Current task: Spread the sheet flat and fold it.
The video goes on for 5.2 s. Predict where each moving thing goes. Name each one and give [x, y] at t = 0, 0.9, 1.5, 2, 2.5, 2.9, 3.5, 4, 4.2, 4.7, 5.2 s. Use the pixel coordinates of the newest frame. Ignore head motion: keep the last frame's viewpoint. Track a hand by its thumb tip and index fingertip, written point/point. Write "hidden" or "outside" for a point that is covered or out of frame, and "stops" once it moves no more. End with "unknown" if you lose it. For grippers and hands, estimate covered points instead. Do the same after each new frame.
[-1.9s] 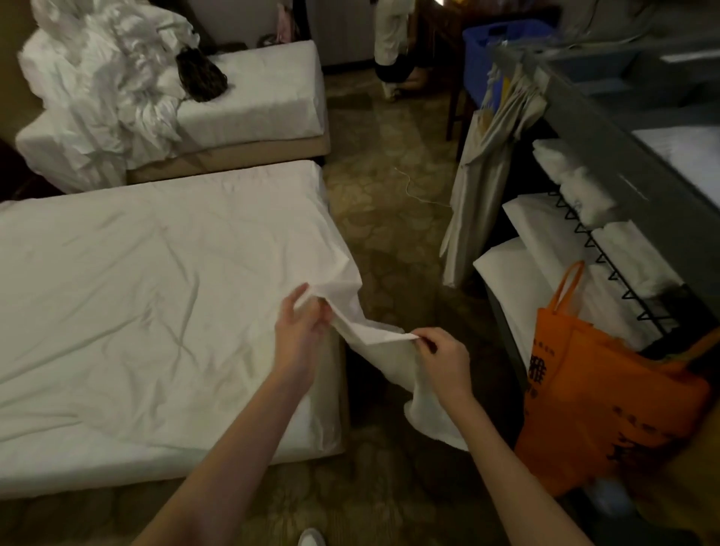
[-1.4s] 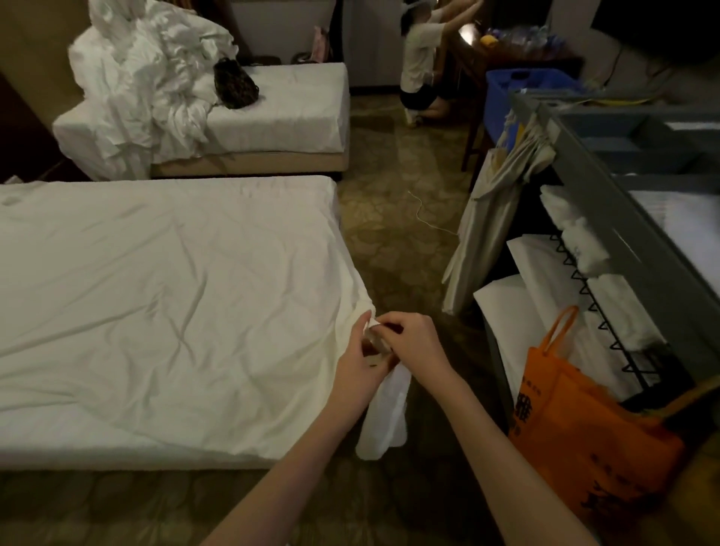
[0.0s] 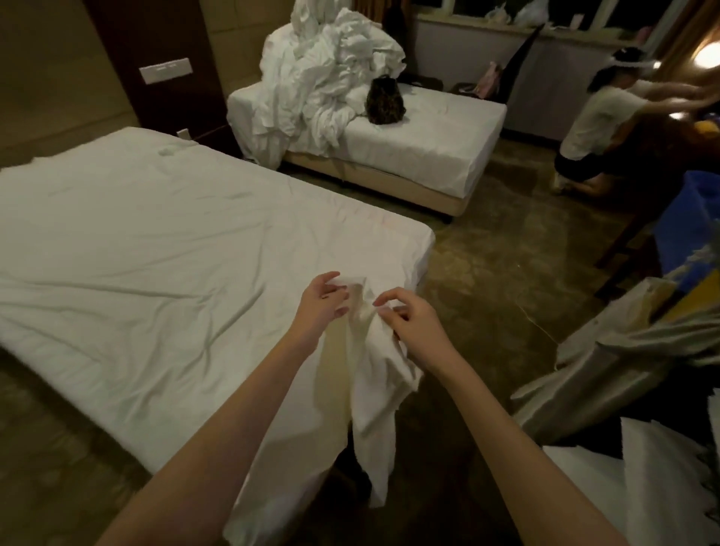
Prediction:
white bed sheet: [214, 298] [322, 246] [348, 200] [391, 183] [442, 168] [450, 143] [447, 141] [433, 144] [439, 147] [479, 170] [490, 171]
left hand: [344, 291]/[339, 276] [347, 286]/[345, 283] [283, 289]/[282, 279] [437, 276]/[438, 262] [492, 231]/[499, 238] [505, 195]/[505, 196] [476, 170]/[474, 177] [509, 192]/[503, 199] [518, 192]/[512, 204] [551, 209]/[542, 209] [539, 227]/[534, 230]
right hand: [380, 305]/[374, 304] [328, 245]/[323, 247] [285, 244]/[289, 244] [416, 276]/[409, 280] [496, 241]/[484, 256] [487, 203]/[488, 199] [496, 141]/[503, 139] [495, 184]/[487, 183] [507, 184]/[503, 188] [561, 190]/[560, 192] [606, 138]/[610, 137]

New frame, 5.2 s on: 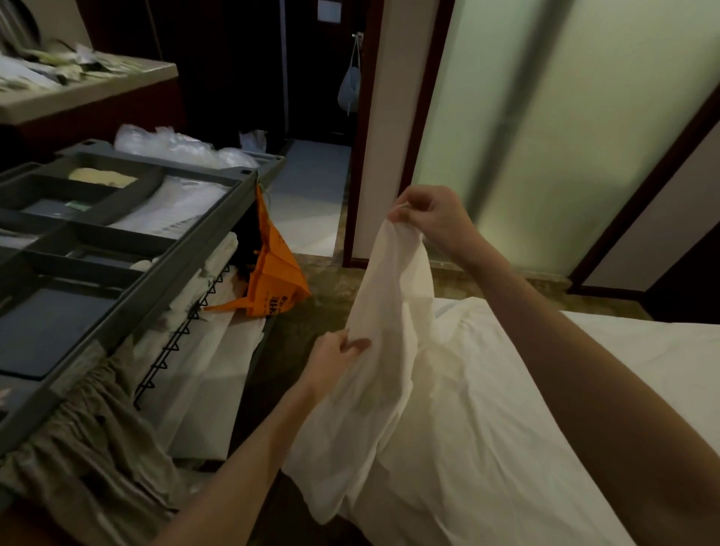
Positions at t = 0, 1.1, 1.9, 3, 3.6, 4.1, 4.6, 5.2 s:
white bed sheet: [472, 422] [484, 462] [486, 468] [503, 480] [527, 490] [507, 504] [506, 494] [527, 520]
left hand: [369, 340]/[372, 343] [379, 367]/[370, 383] [376, 370]/[373, 379] [410, 425]/[398, 394] [392, 405]/[392, 425] [387, 405]/[374, 418] [367, 415]/[361, 425] [391, 413]/[385, 432]
right hand: [391, 211]/[387, 213] [369, 308]/[374, 308] [356, 370]/[336, 354] [429, 281]/[419, 275] [461, 269]/[447, 259] [366, 387]/[340, 379] [392, 333]/[390, 341] [370, 417]/[341, 394]

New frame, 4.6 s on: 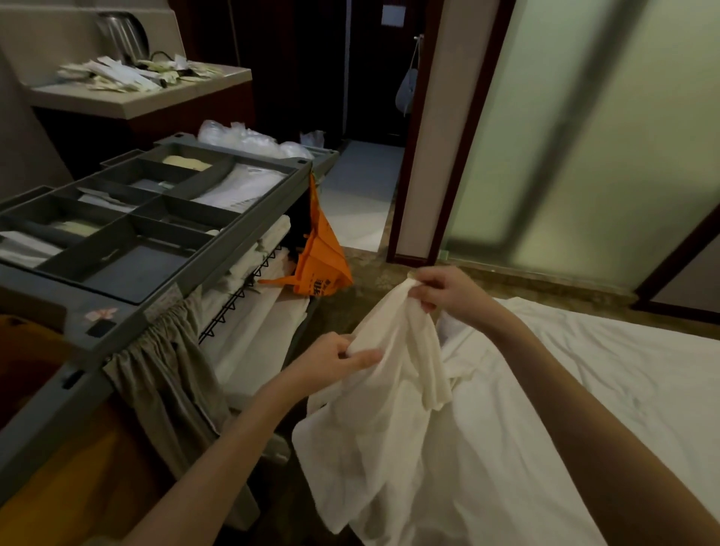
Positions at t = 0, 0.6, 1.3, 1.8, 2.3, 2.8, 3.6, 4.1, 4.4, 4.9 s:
white bed sheet: [501, 433] [516, 453] [523, 463] [588, 486] [596, 497] [595, 493] [590, 499] [583, 536] outside outside
left hand: [382, 353]/[377, 364] [402, 352]/[395, 364] [389, 380]/[389, 393] [392, 363]/[396, 390] [390, 384]/[395, 398] [385, 378]/[389, 388] [383, 423]/[382, 416] [348, 450]/[354, 451] [326, 458]/[328, 471] [295, 473]/[314, 461]
right hand: [411, 290]/[409, 297] [385, 356]/[362, 335] [401, 322]/[390, 324] [386, 393]/[393, 391] [396, 393]/[394, 384] [398, 409]/[393, 406] [378, 455]/[375, 441] [340, 481]/[339, 473] [290, 516]/[292, 513] outside

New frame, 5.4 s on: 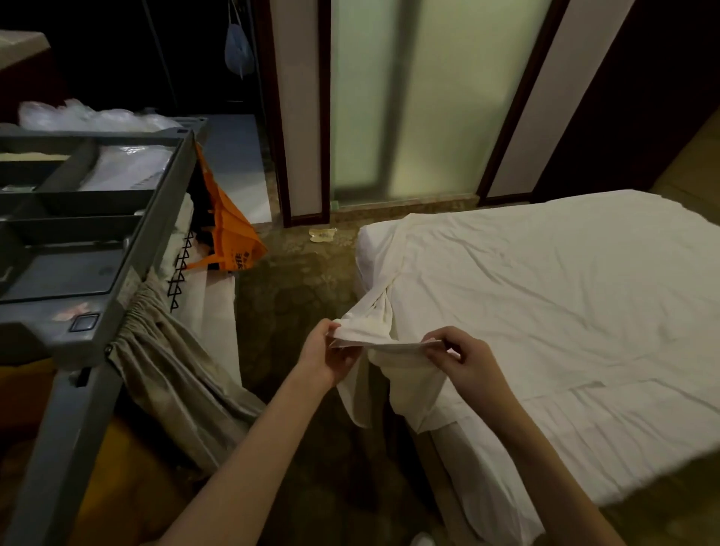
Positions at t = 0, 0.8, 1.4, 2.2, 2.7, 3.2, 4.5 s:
white bed sheet: [518, 304] [557, 299] [675, 282] [584, 318] [656, 308] outside outside
left hand: [348, 329]/[352, 325] [334, 310]/[338, 311] [403, 213]/[410, 219] [320, 205]/[326, 214] [457, 184]/[463, 188] [666, 168]/[672, 176] outside
right hand: [423, 346]/[418, 345] [475, 350]/[479, 360] [604, 298]/[605, 301] [507, 352]/[509, 360] [706, 345]/[713, 348] outside outside

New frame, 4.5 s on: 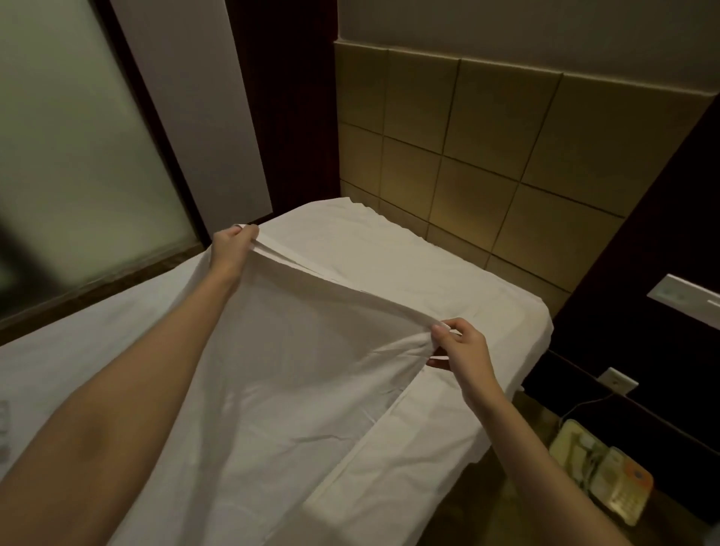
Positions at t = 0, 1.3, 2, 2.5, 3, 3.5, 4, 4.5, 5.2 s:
white bed sheet: [281, 371] [430, 272] [429, 278] [430, 282] [423, 272] [391, 281] [352, 314] [327, 318] [322, 277]
left hand: [256, 233]/[259, 239] [428, 228]/[426, 232] [431, 238]/[423, 246] [439, 243]/[435, 250] [450, 261]/[448, 254] [430, 283]/[430, 282] [371, 347]/[368, 335] [356, 333]/[352, 324] [347, 274]/[334, 270]
right hand: [435, 325]/[429, 332] [498, 278]/[497, 280] [497, 285]/[498, 284] [500, 289]/[508, 288] [480, 285]/[481, 282] [471, 284]/[470, 274] [407, 317]/[397, 311] [382, 347]/[371, 337] [388, 266]/[381, 268]

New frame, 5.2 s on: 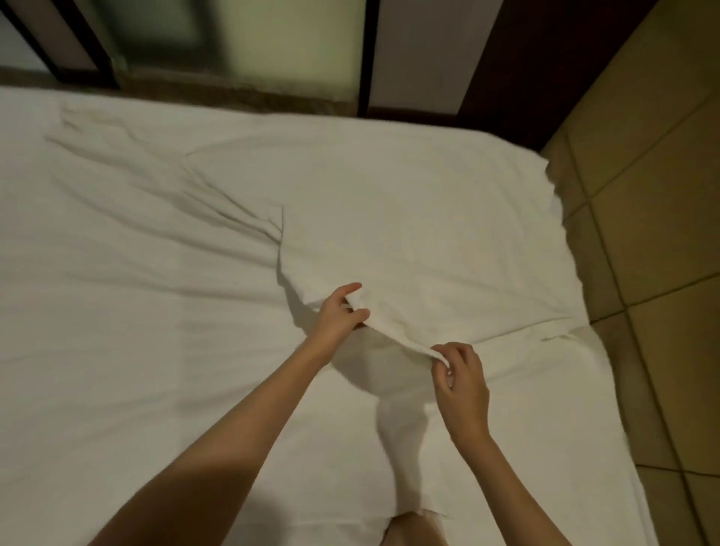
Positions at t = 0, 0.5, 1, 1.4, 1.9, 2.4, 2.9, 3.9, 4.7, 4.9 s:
white bed sheet: [326, 287] [460, 216] [550, 113] [567, 104] [533, 147] [484, 216] [489, 230] [458, 254] [81, 255] [81, 255]
left hand: [367, 313]/[362, 286] [465, 165]/[462, 141] [517, 89]/[520, 60] [540, 76]/[542, 49] [527, 110]/[540, 62] [477, 208]/[478, 190] [490, 222]/[491, 207] [530, 308]/[537, 298] [252, 234]/[265, 209] [287, 257]/[295, 228]
right hand: [440, 361]/[429, 350] [583, 200]/[561, 198] [619, 101]/[608, 96] [638, 65]/[628, 58] [586, 91]/[629, 71] [501, 218]/[508, 204] [525, 236]/[526, 223] [550, 352]/[555, 343] [342, 264]/[342, 241] [374, 299]/[377, 273]

